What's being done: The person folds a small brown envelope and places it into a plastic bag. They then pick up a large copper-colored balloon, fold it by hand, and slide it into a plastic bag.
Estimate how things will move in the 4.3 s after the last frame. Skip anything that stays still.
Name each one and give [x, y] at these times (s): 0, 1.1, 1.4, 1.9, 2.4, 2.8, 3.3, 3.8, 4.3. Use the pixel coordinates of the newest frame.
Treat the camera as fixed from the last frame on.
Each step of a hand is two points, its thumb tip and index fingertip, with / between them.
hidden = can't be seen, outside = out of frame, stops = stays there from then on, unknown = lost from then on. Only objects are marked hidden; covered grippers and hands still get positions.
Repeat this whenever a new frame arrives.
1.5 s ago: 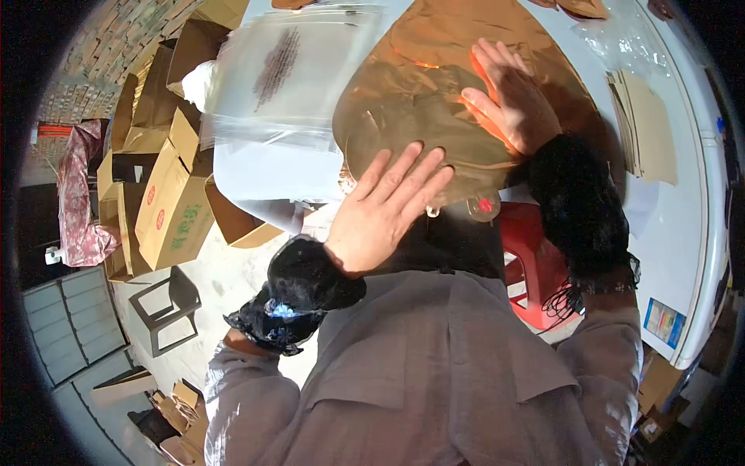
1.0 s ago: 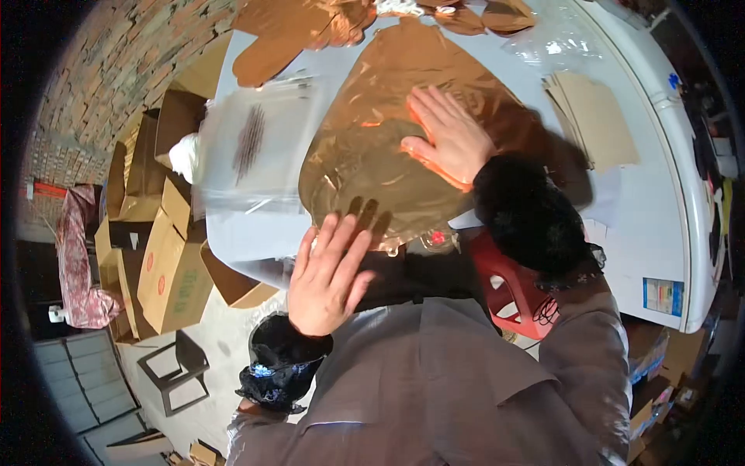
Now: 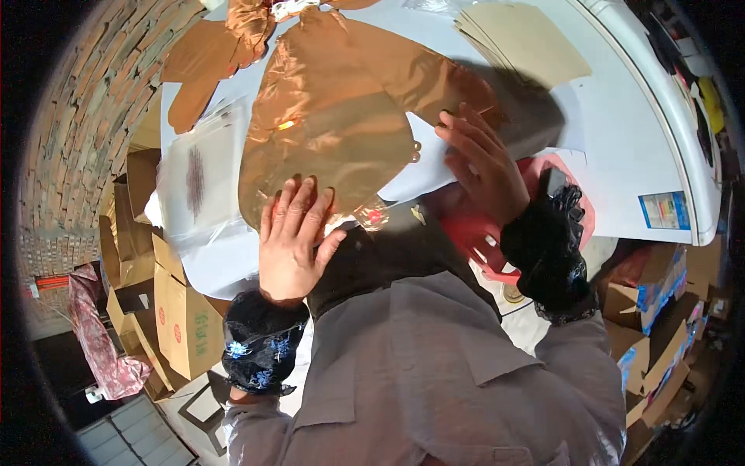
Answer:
large copper foil balloon: [343, 111] [349, 106] [350, 105] [342, 111] [329, 107] [309, 118] [308, 131] [316, 124] [314, 129]
left hand: [340, 233]/[326, 190] [341, 221]/[325, 176] [344, 218]/[328, 175] [352, 223]/[330, 173] [351, 227]/[328, 173] [351, 229]/[322, 177] [264, 217]/[245, 205] [273, 206]/[270, 205] [262, 222]/[280, 206]
right hand: [449, 158]/[443, 133] [441, 174]/[439, 143] [442, 174]/[438, 145] [438, 166]/[430, 137] [349, 119]/[340, 98] [346, 121]/[337, 99] stops

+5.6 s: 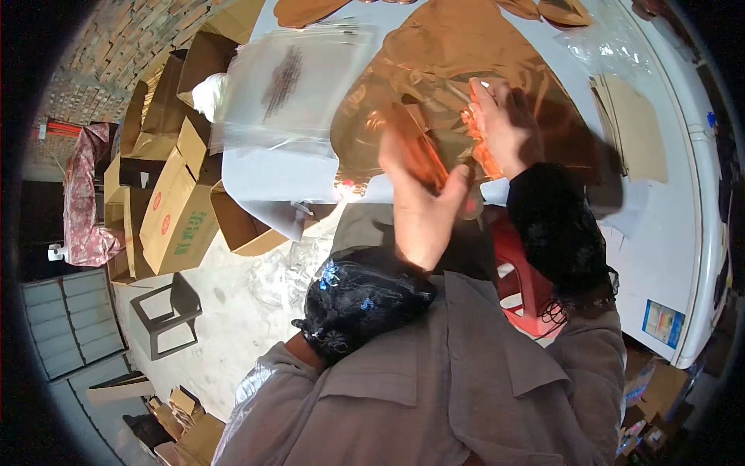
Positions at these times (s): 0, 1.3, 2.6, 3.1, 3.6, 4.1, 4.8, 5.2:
large copper foil balloon: [456, 87] [469, 85] [462, 85] [468, 87] [502, 75] stops
left hand: [460, 170]/[412, 142] [466, 192]/[487, 154] [428, 198]/[435, 154] [352, 151]/[333, 147] [439, 147]/[438, 131] [484, 163]/[477, 141] [463, 127]/[482, 116] [480, 122]/[486, 93]
right hand: [472, 108]/[478, 83] [479, 113]/[472, 81] [466, 195]/[472, 125] [469, 194]/[475, 125] [469, 193]/[477, 129] [466, 193]/[481, 135] stops

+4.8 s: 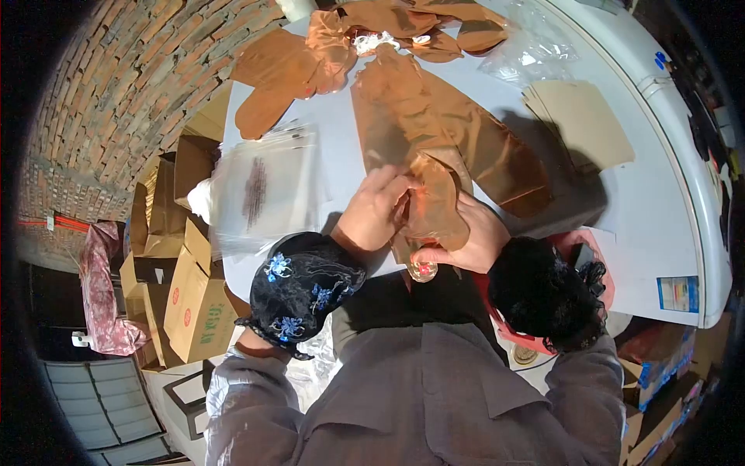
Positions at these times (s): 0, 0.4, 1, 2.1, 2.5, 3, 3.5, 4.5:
left hand: [400, 202]/[413, 187] [414, 191]/[416, 161] [413, 191]/[421, 164] [412, 190]/[410, 149] [393, 157]/[378, 126] [398, 154]/[386, 123] [404, 156]/[394, 126] [411, 163]/[407, 129]
right hand: [422, 257]/[419, 208] [419, 257]/[417, 206] [422, 257]/[417, 213] [437, 225]/[431, 194] [440, 225]/[430, 195] [445, 226]/[433, 197] [445, 214]/[445, 179] [438, 257]/[425, 214]

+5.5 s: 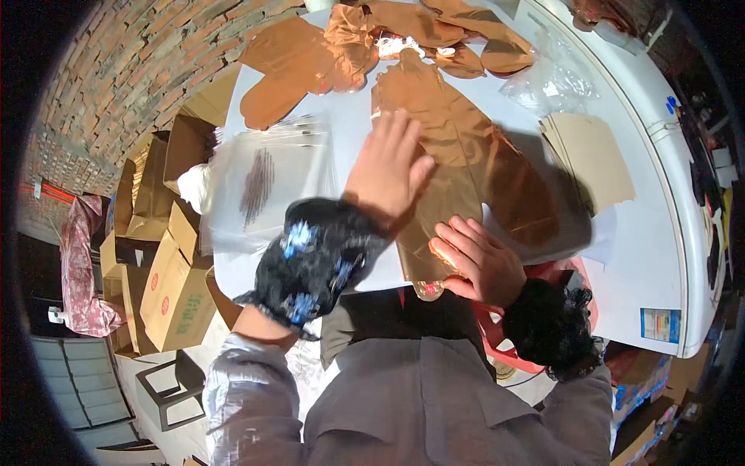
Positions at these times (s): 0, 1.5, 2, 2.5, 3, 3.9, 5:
large copper foil balloon: [445, 157] [439, 163] [435, 158] [412, 149] [419, 154] [424, 167] [426, 171]
left hand: [429, 166]/[416, 125] [430, 230]/[435, 191] [425, 230]/[433, 192] [424, 232]/[427, 200] [421, 234]/[422, 206] [404, 209]/[412, 199] [399, 188]/[419, 161]
right hand: [451, 283]/[438, 244] [546, 199]/[553, 206] [530, 196]/[530, 196] [423, 223]/[424, 219] [409, 221]/[407, 211] [426, 221]/[428, 212] [418, 256]/[410, 243]

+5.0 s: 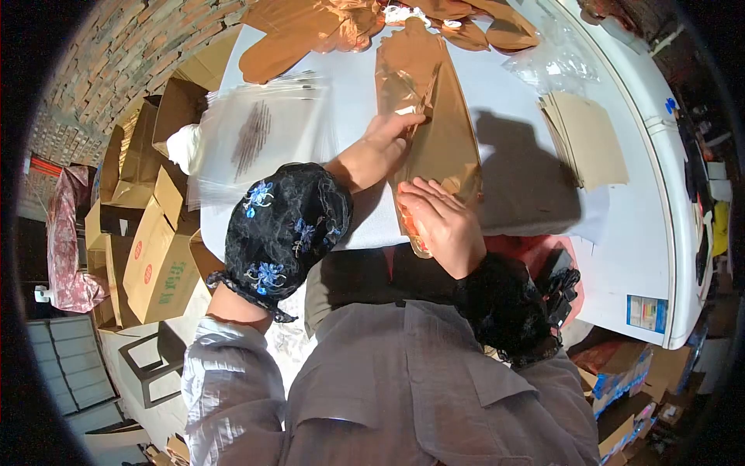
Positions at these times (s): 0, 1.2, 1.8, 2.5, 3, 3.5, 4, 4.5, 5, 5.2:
large copper foil balloon: [428, 126] [429, 122] [428, 116] [425, 105] [420, 103] [421, 103] [422, 106] [430, 123] stops
left hand: [399, 142]/[421, 118] [405, 154]/[418, 136] [428, 153]/[434, 112] [430, 154]/[433, 113] [430, 151]/[433, 111] [429, 148]/[435, 106] [429, 150]/[436, 112] [431, 153]/[440, 117] [428, 152]/[434, 113] [430, 150]/[434, 114]
right hand: [415, 210]/[408, 196] [432, 208]/[438, 165] [433, 209]/[436, 163] [429, 84]/[416, 52] [387, 83]/[364, 53] [441, 102]/[437, 69] [434, 100]/[437, 63] [550, 156]/[579, 122] [569, 185]/[587, 154] [570, 185]/[585, 160]

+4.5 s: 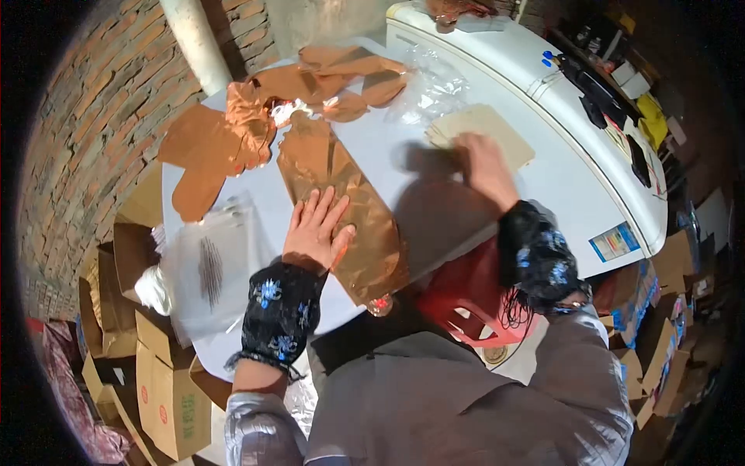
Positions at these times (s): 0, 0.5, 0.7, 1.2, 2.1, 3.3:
large copper foil balloon: [341, 207] [336, 203] [337, 208] [342, 211] [340, 221] [350, 224]
tan cardboard backing card: [489, 136] [484, 140] [479, 142] [481, 143] [310, 171] [312, 175]
right hand: [447, 183]/[461, 139] [479, 193]/[482, 159] [478, 194]/[482, 166] [486, 172]/[486, 166] [295, 214]/[285, 209] [336, 188]/[323, 178]

